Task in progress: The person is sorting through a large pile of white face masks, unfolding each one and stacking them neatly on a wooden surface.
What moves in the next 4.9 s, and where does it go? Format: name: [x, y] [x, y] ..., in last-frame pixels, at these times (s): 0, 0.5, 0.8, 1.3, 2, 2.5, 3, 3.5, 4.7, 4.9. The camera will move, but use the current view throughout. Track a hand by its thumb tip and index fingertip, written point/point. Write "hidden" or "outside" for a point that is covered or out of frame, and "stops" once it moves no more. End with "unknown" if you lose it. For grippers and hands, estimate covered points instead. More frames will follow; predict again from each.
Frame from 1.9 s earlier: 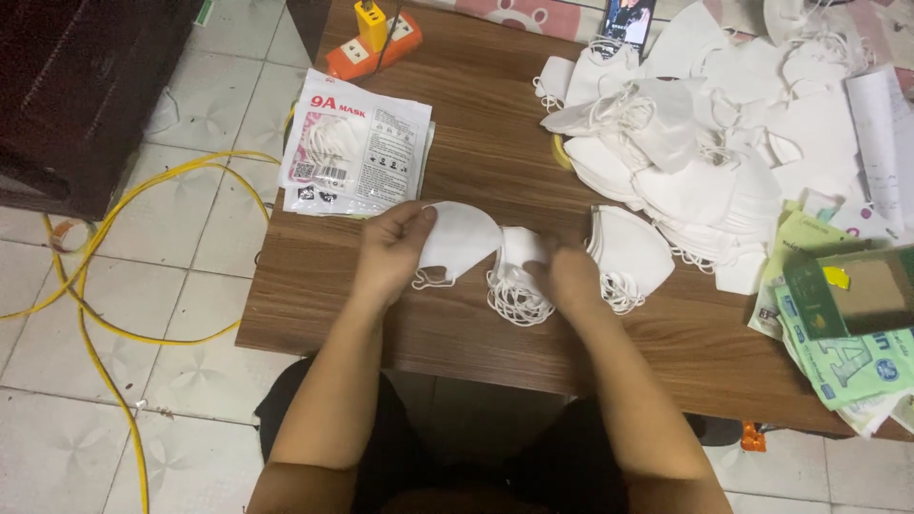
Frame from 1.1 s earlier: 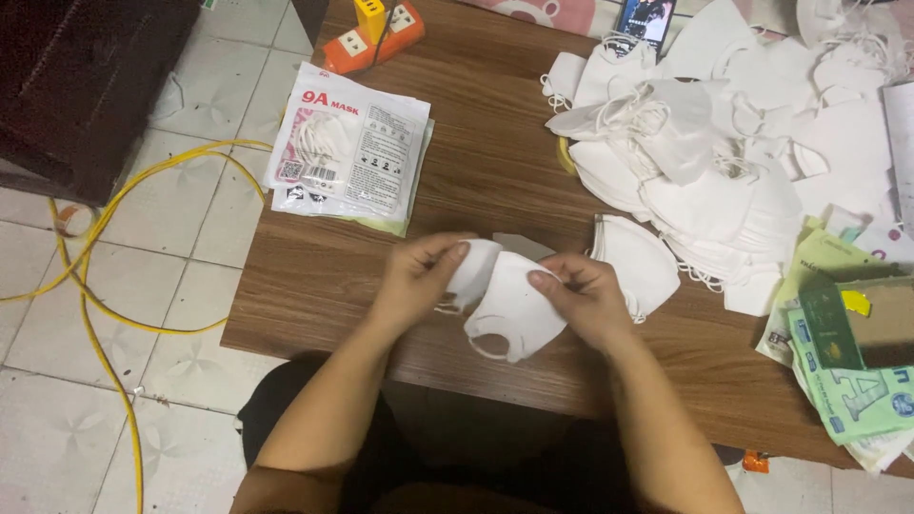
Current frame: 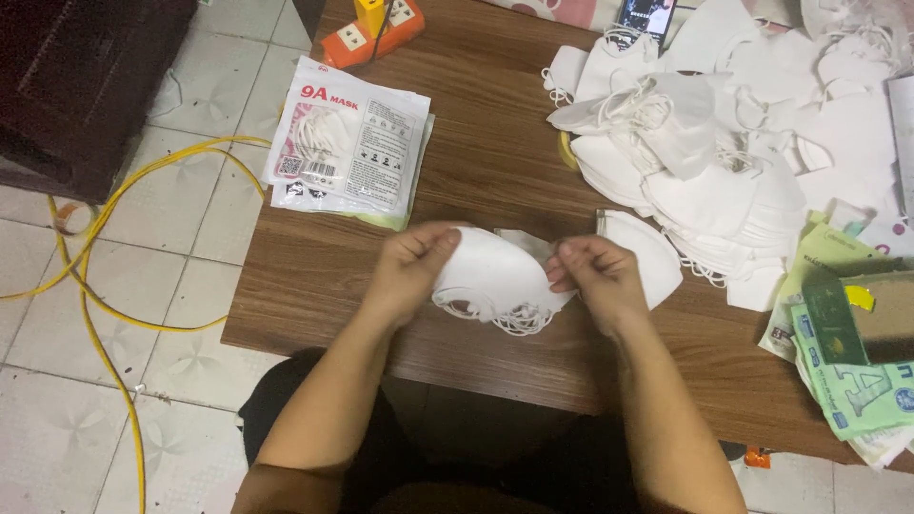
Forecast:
stack of white face masks: [488, 271] [458, 246] [446, 235] [462, 265] [494, 290] [453, 239] [447, 238] [466, 259] [442, 227] [449, 233]
white face mask: hidden [524, 271] [518, 269] [508, 292] [507, 297] hidden hidden hidden hidden hidden
white face mask: hidden hidden hidden hidden hidden [513, 267] [510, 271] [502, 294] hidden hidden
left hand: [452, 236]/[464, 231] [418, 214]/[427, 209] [410, 210]/[421, 206] [462, 244]/[473, 237] [481, 262]/[491, 247] [420, 218]/[426, 203] [421, 219]/[428, 207] [462, 241]/[472, 233] [428, 218]/[434, 199] [424, 217]/[429, 200]
right hand: [564, 245]/[558, 246] [528, 283]/[545, 241] [538, 272]/[547, 251] [530, 269]/[531, 265] [521, 271]/[524, 268] [519, 274]/[539, 237] [518, 263]/[529, 249] [520, 269]/[522, 268] [518, 263]/[531, 242] [512, 278]/[531, 247]

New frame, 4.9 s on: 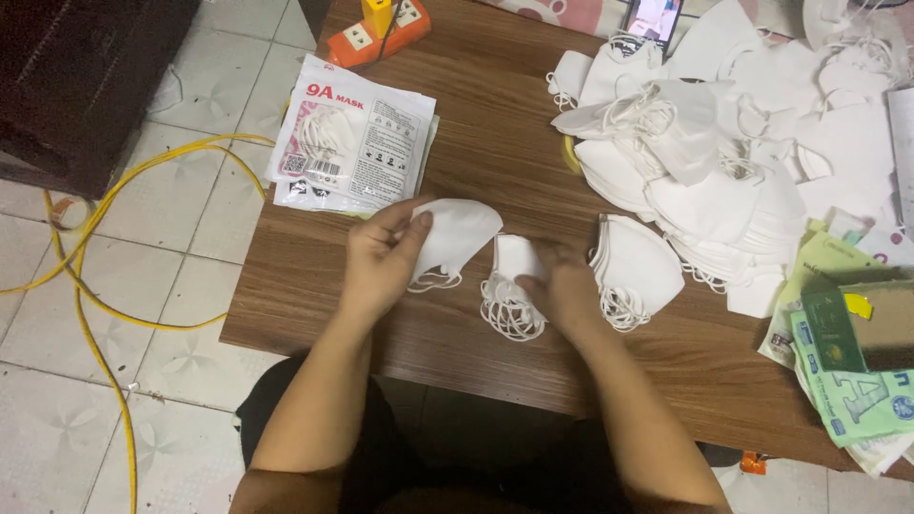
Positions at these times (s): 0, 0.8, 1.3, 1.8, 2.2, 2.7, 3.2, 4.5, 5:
stack of white face masks: [456, 234] [458, 238] [459, 238] [479, 252] [500, 290] [509, 303] [463, 247] [499, 293] [484, 258]
white face mask: [516, 271] [519, 274] [544, 276] [516, 302] [510, 306] hidden hidden hidden hidden
white face mask: hidden hidden hidden hidden hidden hidden [522, 275] [515, 308] hidden
left hand: [431, 217]/[436, 201] [433, 223]/[438, 207] [433, 223]/[440, 209] [459, 240]/[468, 225] [488, 265]/[504, 253] [499, 269]/[507, 253] [432, 223]/[437, 205] [488, 253]/[501, 242] [460, 233]/[463, 217]
right hand: [515, 280]/[535, 249] [520, 280]/[536, 257] [525, 272]/[551, 254] [529, 289]/[529, 288] [520, 287]/[518, 286] [520, 278]/[521, 282] [525, 278]/[544, 243] [511, 265]/[529, 263] [519, 269]/[532, 258]

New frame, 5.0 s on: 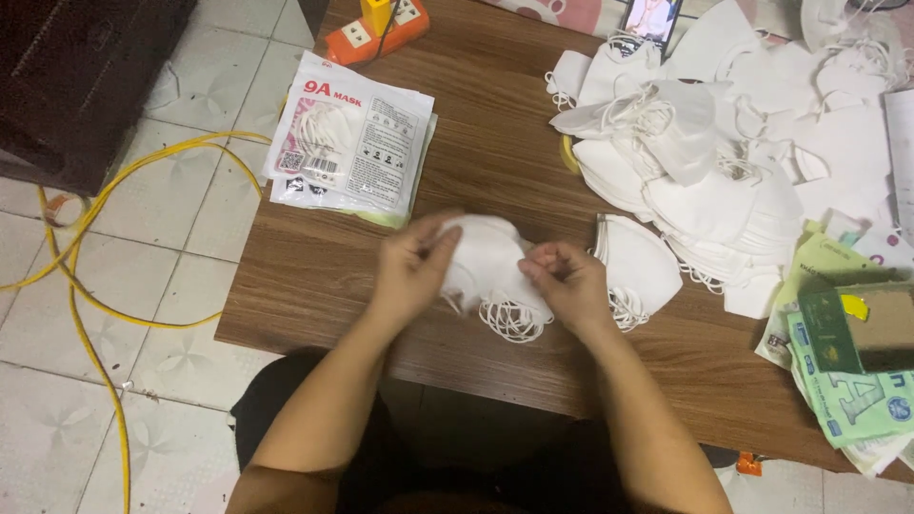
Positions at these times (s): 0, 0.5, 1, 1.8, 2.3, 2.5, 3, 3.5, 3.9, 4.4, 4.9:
stack of white face masks: [483, 257] [453, 239] [449, 237] [498, 292] [483, 262] [446, 238] [459, 249] [453, 243] [463, 250] [487, 287] [474, 271]
white face mask: hidden [514, 271] [518, 278] [508, 299] hidden hidden hidden hidden hidden hidden hidden
white face mask: hidden hidden hidden hidden hidden [519, 273] [519, 273] [517, 274] [533, 295] [507, 297] [526, 270]
left hand: [459, 232]/[462, 216] [427, 216]/[432, 196] [429, 216]/[432, 200] [482, 255]/[498, 240] [448, 234]/[452, 215] [403, 205]/[405, 184] [428, 226]/[447, 224] [427, 226]/[441, 216] [446, 238]/[456, 223] [483, 256]/[493, 255] [473, 242]/[481, 242]
right hand: [517, 269]/[530, 258] [518, 281]/[536, 240] [530, 265]/[531, 255] [515, 274]/[519, 272] [530, 267]/[534, 260] [537, 272]/[542, 254] [524, 281]/[541, 239] [533, 269]/[541, 255] [557, 276]/[561, 252] [529, 275]/[537, 254] [578, 244]/[584, 242]

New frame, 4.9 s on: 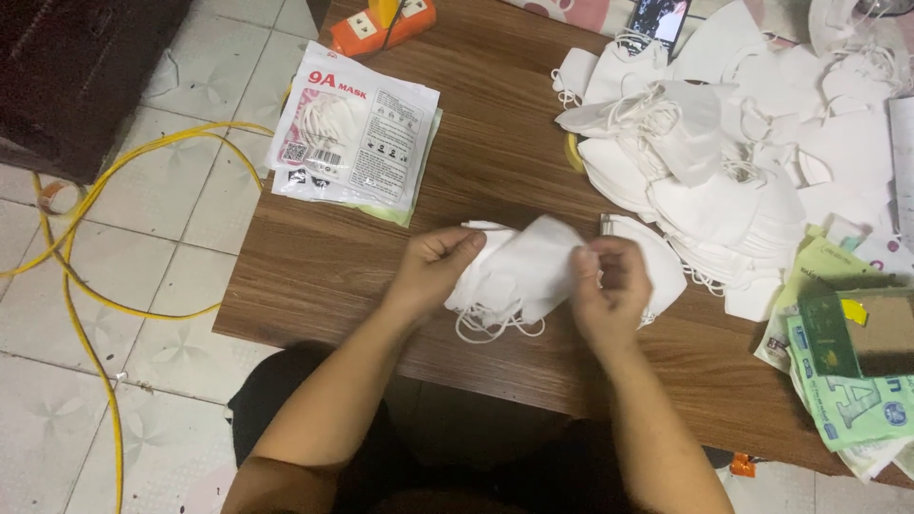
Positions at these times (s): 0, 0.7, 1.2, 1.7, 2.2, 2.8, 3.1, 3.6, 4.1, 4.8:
stack of white face masks: [480, 268] [502, 276] [461, 236] [458, 220] [469, 245] [450, 225] [452, 226] [483, 261] [488, 279] [501, 262]
white face mask: [533, 268] [512, 278] hidden hidden hidden hidden hidden hidden hidden hidden
white face mask: hidden hidden [521, 277] [517, 277] [548, 275] hidden hidden hidden hidden hidden
white face mask: hidden hidden hidden hidden hidden [514, 276] [510, 278] [627, 267] [654, 268] [654, 268]
left hand: [480, 239]/[488, 239] [486, 244]/[485, 242] [418, 202]/[417, 188] [411, 206]/[412, 184] [461, 223]/[460, 213] [421, 201]/[425, 197] [423, 201]/[425, 197] [454, 229]/[453, 223] [475, 256]/[470, 241] [452, 219]/[485, 216]
right hand: [585, 244]/[591, 242] [557, 250]/[558, 242] [525, 282]/[540, 243] [530, 283]/[538, 261] [555, 270]/[565, 259] [516, 276]/[537, 248] [522, 284]/[536, 260] [632, 271]/[657, 229] [520, 292]/[509, 259] [503, 277]/[513, 257]

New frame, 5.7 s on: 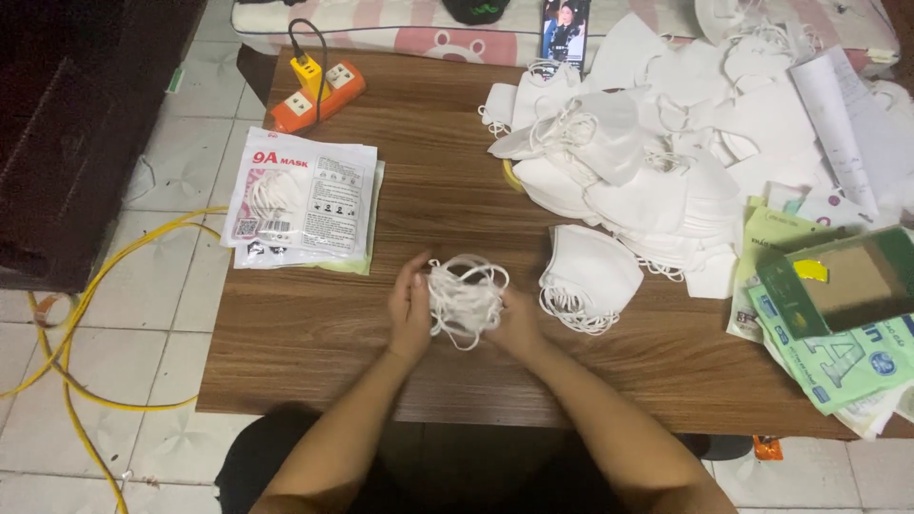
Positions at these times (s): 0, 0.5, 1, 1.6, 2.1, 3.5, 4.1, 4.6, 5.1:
stack of white face masks: [464, 298] [462, 294] [464, 303] [458, 291] [468, 290] [462, 317] stops
left hand: [419, 275]/[431, 254] [401, 266]/[431, 248] [389, 242]/[423, 252] [443, 298]/[443, 276] [433, 279]/[454, 247] [440, 266]/[453, 281] stops
right hand: [468, 319]/[479, 293] [471, 310]/[484, 293] [472, 294]/[478, 272] [483, 303]/[502, 243] [476, 297]/[491, 284] [494, 301]/[479, 297] [496, 301]/[483, 284] [487, 306]/[479, 283] [481, 312]/[478, 280]

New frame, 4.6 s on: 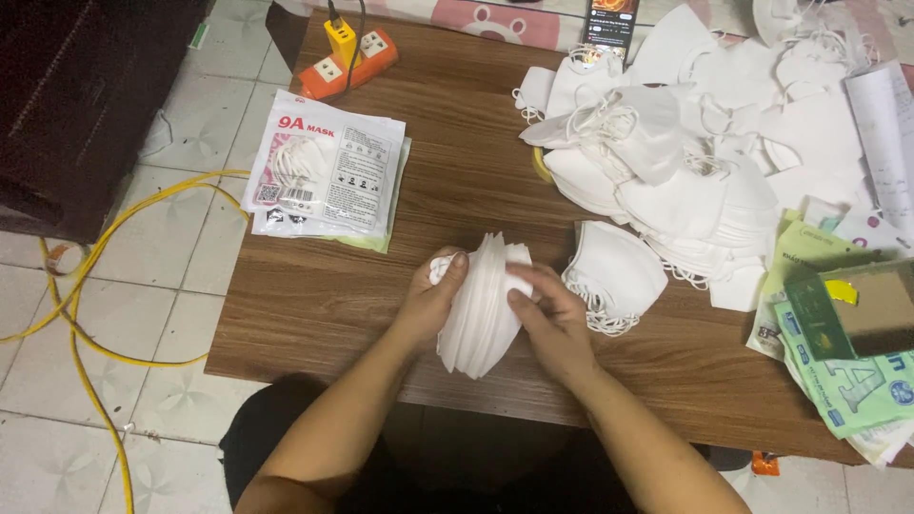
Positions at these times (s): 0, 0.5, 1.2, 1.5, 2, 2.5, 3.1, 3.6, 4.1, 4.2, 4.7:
stack of white face masks: [481, 304] [481, 305] [484, 306] [485, 309] [485, 312] [486, 314] [487, 316] [487, 316] [477, 314] [481, 290] [475, 271]
left hand: [466, 251]/[474, 266] [464, 251]/[474, 266] [467, 253]/[476, 267] [474, 258]/[477, 266] [475, 260]/[480, 270] [473, 259]/[478, 268] [473, 260]/[480, 270] [475, 264]/[482, 275] [481, 278]/[476, 252] [427, 240]/[461, 223] [466, 293]/[459, 263]
right hand: [509, 293]/[503, 269] [503, 300]/[502, 267] [509, 295]/[514, 255] [502, 300]/[501, 278] [515, 292]/[505, 273] [515, 293]/[506, 274] [513, 292]/[506, 267] [506, 300]/[507, 271] [501, 300]/[512, 258] [516, 280]/[532, 242] [496, 300]/[513, 269]

